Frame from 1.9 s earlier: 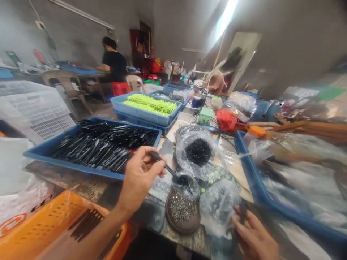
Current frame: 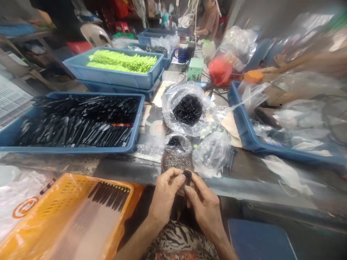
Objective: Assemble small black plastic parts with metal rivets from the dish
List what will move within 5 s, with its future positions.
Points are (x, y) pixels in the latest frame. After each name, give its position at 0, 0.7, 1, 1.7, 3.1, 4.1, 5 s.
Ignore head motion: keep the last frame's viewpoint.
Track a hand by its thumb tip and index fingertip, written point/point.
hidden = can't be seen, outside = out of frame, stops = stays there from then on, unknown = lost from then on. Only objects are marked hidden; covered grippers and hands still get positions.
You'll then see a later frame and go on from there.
long black plastic handle: (179, 183) (178, 185) (179, 186) (181, 186) (167, 168) (174, 174) (180, 177)
small round black plastic cap: (188, 175) (185, 179) (184, 179) (183, 182) hidden (177, 170) (181, 175)
left hand: (187, 175)/(187, 178) (184, 180)/(184, 189) (182, 180)/(185, 188) (186, 188)/(183, 192) (167, 169)/(169, 173) (171, 179)/(175, 180) (173, 184)/(179, 186)
right hand: (189, 186)/(186, 171) (185, 190)/(182, 174) (185, 192)/(180, 175) (186, 179)/(183, 184) (181, 150)/(179, 151) (184, 167)/(178, 169) (187, 173)/(180, 173)

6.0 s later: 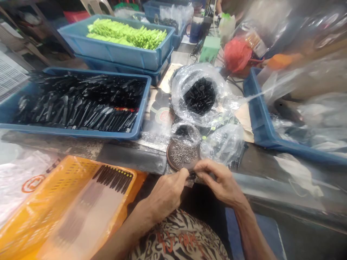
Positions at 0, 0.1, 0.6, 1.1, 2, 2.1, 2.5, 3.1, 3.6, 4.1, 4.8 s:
long black plastic handle: (189, 176) (189, 175) (190, 179) (190, 178) (187, 177) (188, 178) (189, 179) (190, 176) (186, 192) (185, 192) (191, 181)
left hand: (183, 182)/(189, 183) (183, 182)/(189, 182) (184, 184)/(190, 185) (184, 183)/(190, 183) (187, 182)/(192, 178) (188, 182)/(193, 179) (190, 182)/(193, 185) (194, 175)/(195, 179) (198, 176)/(195, 182) (198, 176)/(198, 182) (197, 174)/(192, 183)
right hand: (201, 172)/(196, 172) (200, 172)/(195, 170) (203, 175)/(197, 173) (201, 174)/(198, 173) (200, 175)/(196, 174) (200, 175)/(195, 173) (200, 176)/(194, 172) (194, 172)/(195, 172) (201, 171)/(198, 174) (199, 168)/(197, 175) (208, 175)/(203, 176)

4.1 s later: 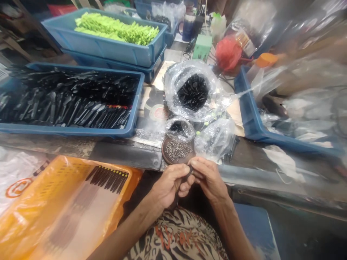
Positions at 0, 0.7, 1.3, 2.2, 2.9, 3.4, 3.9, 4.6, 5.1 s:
long black plastic handle: (180, 184) (186, 173) (185, 173) (183, 168) (173, 166) (165, 165) (166, 162) (183, 159) (187, 162)
small round black plastic cap: hidden hidden hidden hidden hidden hidden hidden (196, 147) (197, 156)
left hand: (192, 168)/(192, 174) (191, 166)/(187, 176) (193, 169)/(186, 175) (187, 165)/(182, 169) (177, 163)/(174, 171) (168, 161)/(169, 169) (169, 159)/(169, 167) (187, 157)/(183, 161) (192, 160)/(188, 165)
right hand: (193, 161)/(192, 168) (202, 168)/(197, 169) (190, 135)/(188, 124) (211, 141)/(208, 136) (197, 100)/(190, 100) (186, 104)/(180, 103) (187, 92)/(187, 93) (201, 146)/(197, 146) (203, 155)/(198, 154)

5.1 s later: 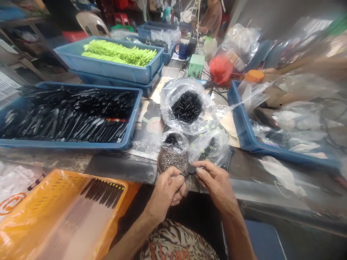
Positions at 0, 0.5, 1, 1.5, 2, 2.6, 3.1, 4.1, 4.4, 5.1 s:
long black plastic handle: (181, 176) (179, 179) (179, 181) (183, 188) (185, 192) (191, 197) (193, 199) (187, 203) stops
small round black plastic cap: (191, 170) (189, 174) (187, 179) (188, 186) (189, 192) (194, 197) (196, 199) (194, 201) (194, 202) (195, 205)
left hand: (186, 175)/(182, 179) (184, 177)/(180, 181) (184, 182)/(180, 186) (184, 191)/(182, 195) (184, 197)/(184, 200) (188, 202)/(189, 207) (189, 204)/(190, 209) (198, 208)/(191, 203) (200, 209)/(191, 204) (201, 210)/(191, 203)
right hand: (197, 169)/(193, 168) (195, 172)/(191, 171) (193, 178)/(189, 178) (195, 185)/(191, 184) (196, 192)/(191, 192) (199, 196)/(196, 192) (199, 198)/(195, 194) (197, 194)/(194, 198) (197, 194)/(194, 199) (198, 198)/(196, 202)

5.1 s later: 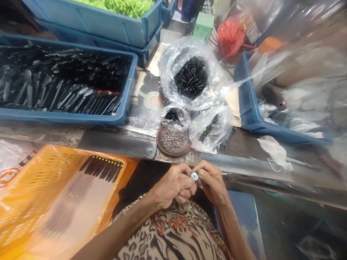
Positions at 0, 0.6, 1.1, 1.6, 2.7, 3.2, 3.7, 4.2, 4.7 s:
long black plastic handle: (188, 176) (191, 162) (172, 153) (163, 151) (166, 141) (166, 141) (164, 140) (166, 144) (172, 146)
left hand: (201, 180)/(190, 175) (193, 168)/(188, 167) (176, 156)/(171, 157) (167, 154)/(163, 155) (171, 143)/(166, 144) (169, 142)/(165, 142) (168, 144)/(166, 142) (166, 147)/(170, 145) (173, 152)/(173, 154)
right hand: (198, 170)/(195, 174) (212, 149)/(206, 148) (195, 145)/(189, 146) (180, 143)/(177, 147) (177, 143)/(176, 147) (175, 140)/(173, 141) (173, 142)/(168, 142) (175, 144)/(172, 143) (175, 149)/(177, 140)

